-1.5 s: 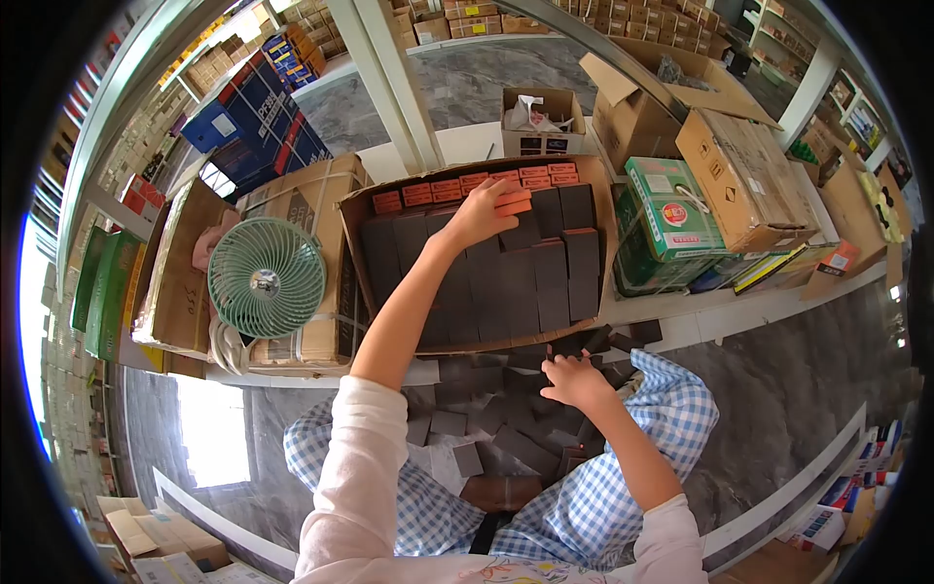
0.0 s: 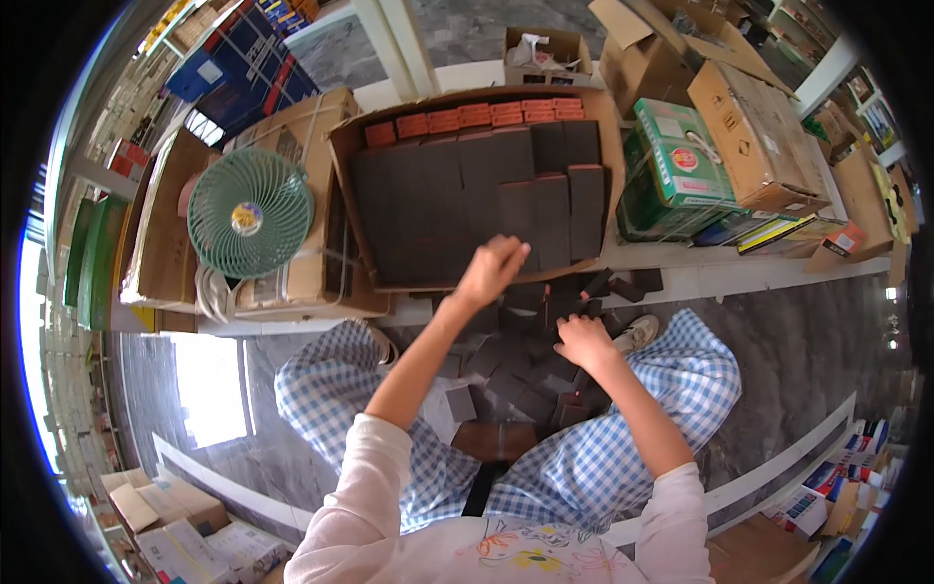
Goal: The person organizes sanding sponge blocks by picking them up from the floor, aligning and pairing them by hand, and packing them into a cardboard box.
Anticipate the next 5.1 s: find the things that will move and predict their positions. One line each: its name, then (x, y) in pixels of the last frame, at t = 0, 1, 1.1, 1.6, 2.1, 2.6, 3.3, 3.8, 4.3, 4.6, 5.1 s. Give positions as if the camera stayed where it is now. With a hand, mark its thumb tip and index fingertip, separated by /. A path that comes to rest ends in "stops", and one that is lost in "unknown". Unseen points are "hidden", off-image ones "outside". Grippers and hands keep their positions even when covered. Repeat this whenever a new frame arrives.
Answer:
black and orange sanding sponge: hidden (487, 365) (488, 363) (491, 363) (501, 311) (453, 283) (442, 263) (442, 256) (438, 255) (452, 242) (477, 248)
black and orange sanding sponge: hidden (512, 359) (512, 357) (518, 361) (544, 311) (513, 287) (527, 289) (529, 285) (536, 257) (527, 247) (522, 251)
left hand: (524, 254)/(515, 258) (481, 368)/(479, 348) (483, 366)/(478, 347) (487, 364)/(479, 346) (487, 323)/(489, 291) (451, 308)/(456, 248) (438, 287)/(433, 226) (434, 273)/(429, 225) (419, 242)/(410, 224) (422, 240)/(427, 234) (454, 260)/(453, 254)
right hand: (559, 350)/(565, 328) (499, 376)/(527, 352) (499, 373)/(526, 352) (499, 376)/(537, 359) (527, 324)/(540, 316) (524, 322)/(533, 262) (539, 310)/(545, 280) (535, 300)/(547, 268) (540, 283)/(554, 258) (529, 272)/(542, 262) (513, 276)/(529, 265)

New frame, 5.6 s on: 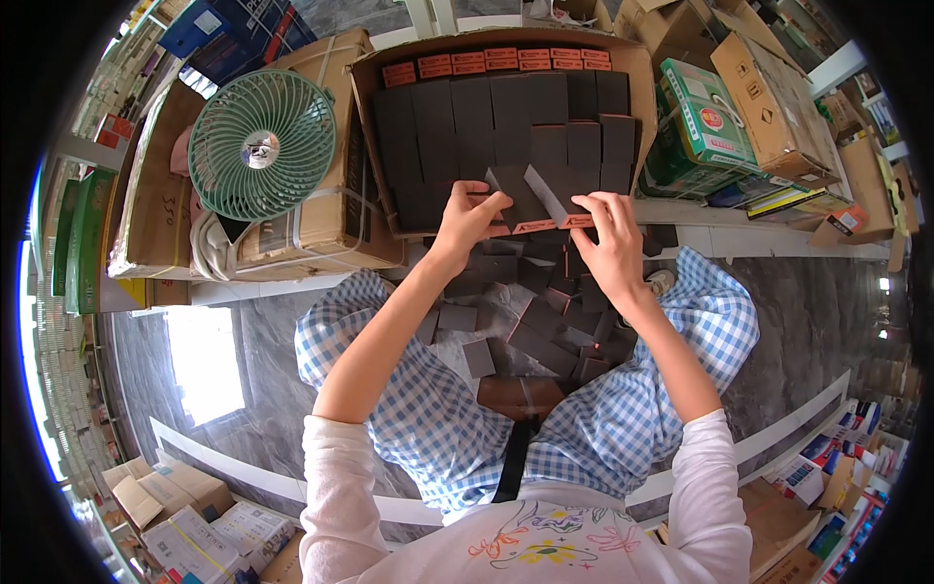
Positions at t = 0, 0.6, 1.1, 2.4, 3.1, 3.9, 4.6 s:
black and orange sanding sponge: (518, 200) (506, 194) (539, 223) (547, 232) (546, 199) (574, 100) (557, 85)
black and orange sanding sponge: (559, 197) (535, 196) (568, 235) (576, 239) (547, 219) (578, 118) (554, 102)
left hand: (504, 196)/(488, 189) (528, 202)/(484, 178) (552, 256)/(532, 171) (556, 283)/(547, 190) (538, 241)/(542, 174) (574, 137)/(581, 93) (593, 81)/(586, 58)
right hand: (582, 227)/(581, 201) (557, 248)/(551, 213) (604, 193)/(562, 197) (605, 197)/(563, 202) (548, 246)/(561, 198) (591, 259)/(597, 235) (590, 281)/(593, 256)

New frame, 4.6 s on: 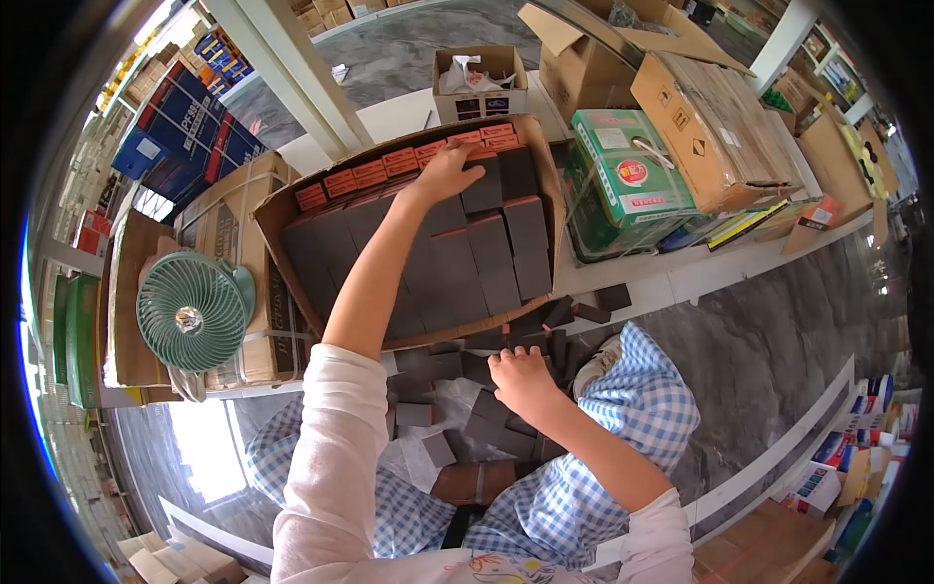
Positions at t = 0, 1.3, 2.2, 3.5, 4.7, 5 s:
black and orange sanding sponge: (447, 207) (477, 211) hidden hidden hidden hidden
black sanding sponge with pale orange label: hidden hidden hidden (482, 414) (466, 378) (421, 369)
black sanding sponge with bright orange label: hidden hidden hidden (508, 427) (486, 377) (437, 376)
left hand: (481, 173)/(475, 145) (490, 197)/(482, 153) (439, 363)/(442, 340) (482, 437)/(481, 442) (461, 395)/(455, 381) (425, 397)/(413, 364)
right hand: (502, 390)/(502, 365) (493, 391)/(491, 376) (496, 392)/(501, 373) (494, 418)/(504, 394) (480, 399)/(492, 385) (433, 410)/(452, 387)

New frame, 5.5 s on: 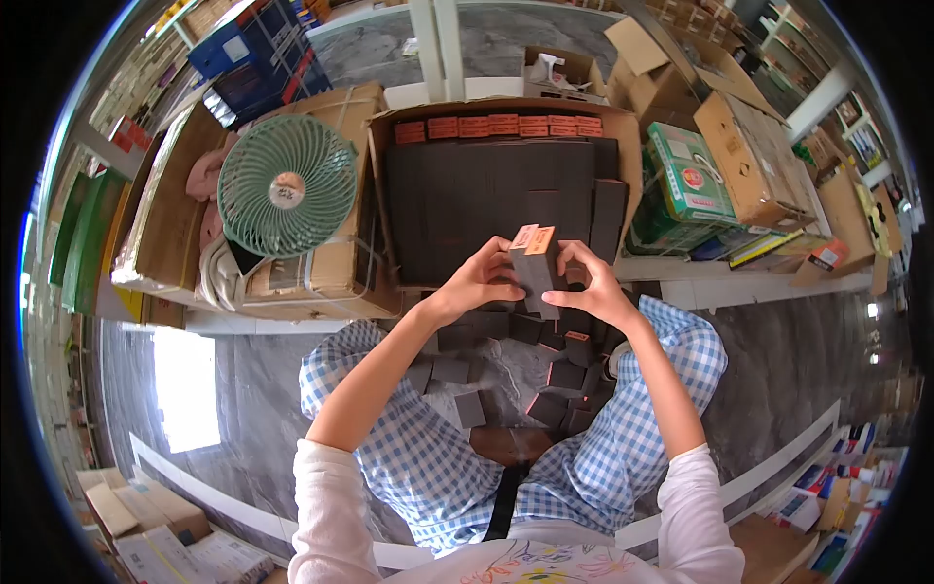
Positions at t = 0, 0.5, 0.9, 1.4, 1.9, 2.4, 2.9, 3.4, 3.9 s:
black sanding sponge with pale orange label: (524, 260) (519, 273) (514, 270) (500, 246) (515, 271) (524, 270) (508, 270) (528, 268) (471, 224)
black sanding sponge with bright orange label: (543, 267) (567, 250) (536, 282) (553, 268) (542, 275) (547, 267) (548, 269) (549, 266) (547, 274)
left hand: (520, 294)/(521, 259) (501, 276)/(519, 263) (498, 264)/(510, 269) (489, 260)/(489, 238) (505, 304)/(514, 261) (526, 304)/(519, 258) (485, 270)/(500, 249) (517, 287)/(514, 253) (460, 217)/(480, 220)
right hand: (547, 298)/(560, 275) (559, 268)/(582, 260) (541, 316)/(559, 294) (551, 281)/(567, 275) (547, 294)/(559, 267) (536, 293)/(553, 262) (545, 294)/(557, 261) (543, 291)/(552, 257) (542, 275)/(559, 263)

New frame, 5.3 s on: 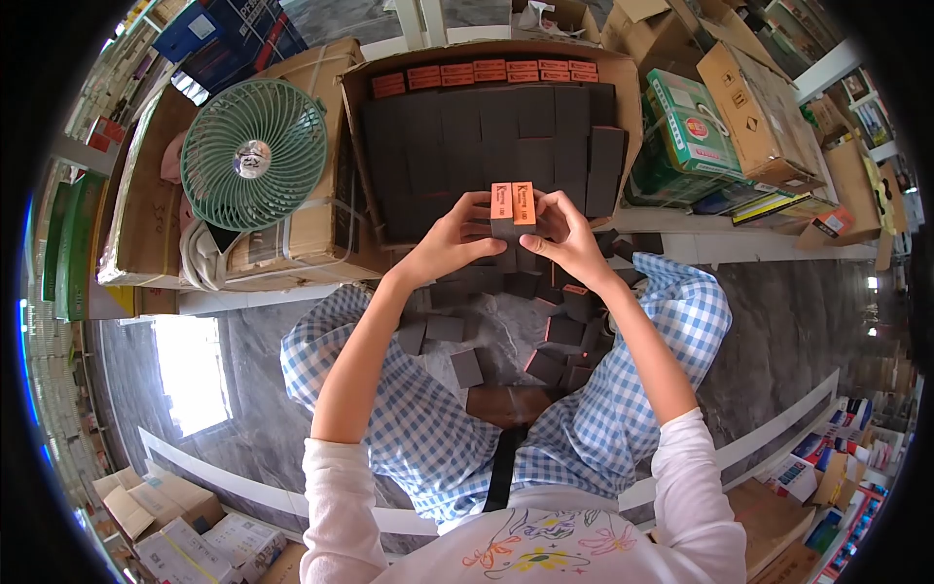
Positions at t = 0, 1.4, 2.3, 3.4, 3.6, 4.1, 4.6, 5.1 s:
black sanding sponge with pale orange label: (502, 212) (504, 216) (465, 205) (495, 199) (508, 210) (489, 212) (509, 213) (498, 233)
black sanding sponge with bright orange label: (524, 213) (526, 217) (539, 216) (533, 214) (534, 217) (565, 202) (534, 214) (536, 214)
left hand: (505, 246)/(497, 198) (505, 252)/(501, 201) (472, 228)/(453, 180) (493, 230)/(477, 173) (509, 239)/(500, 185) (493, 230)/(476, 199) (509, 243)/(496, 194) (493, 263)/(489, 217)
right hand: (524, 240)/(538, 219) (521, 246)/(539, 222) (524, 244)/(547, 220) (528, 234)/(546, 216) (530, 232)/(546, 216) (575, 186)/(581, 191) (529, 228)/(543, 213) (530, 228)/(547, 216)

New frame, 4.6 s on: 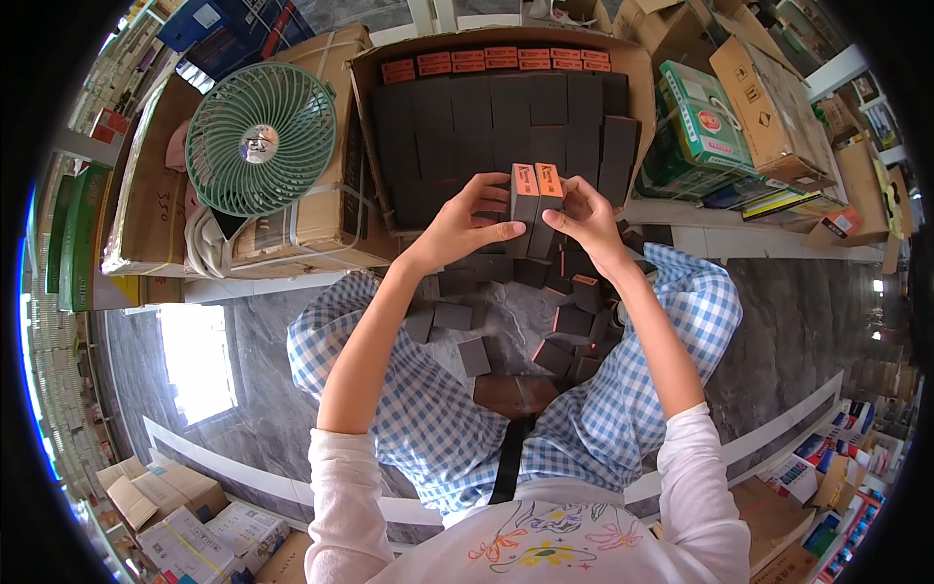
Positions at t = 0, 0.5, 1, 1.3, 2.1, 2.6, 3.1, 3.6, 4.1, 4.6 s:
black sanding sponge with pale orange label: (522, 200) (510, 220) (513, 202) (498, 192) (478, 188) (495, 190) (520, 199) (520, 200) (503, 206) (511, 204)
black sanding sponge with bright orange label: (547, 201) (549, 202) (542, 208) (540, 211) (537, 216) (545, 208) (545, 203) (543, 203) (523, 207) (527, 206)
left hand: (522, 230)/(508, 181) (505, 250)/(501, 204) (508, 224)/(499, 175) (500, 208)/(485, 175) (481, 209)/(457, 164) (496, 206)/(479, 172) (519, 233)/(503, 180) (520, 237)/(508, 182) (526, 226)/(505, 187) (506, 208)/(485, 189)
right hand: (543, 215)/(556, 201) (543, 216)/(561, 204) (537, 221)/(555, 211) (537, 222)/(553, 211) (535, 222)/(547, 213) (551, 199)/(556, 197) (539, 217)/(550, 203) (541, 220)/(545, 202) (521, 249)/(542, 221) (538, 216)/(564, 173)

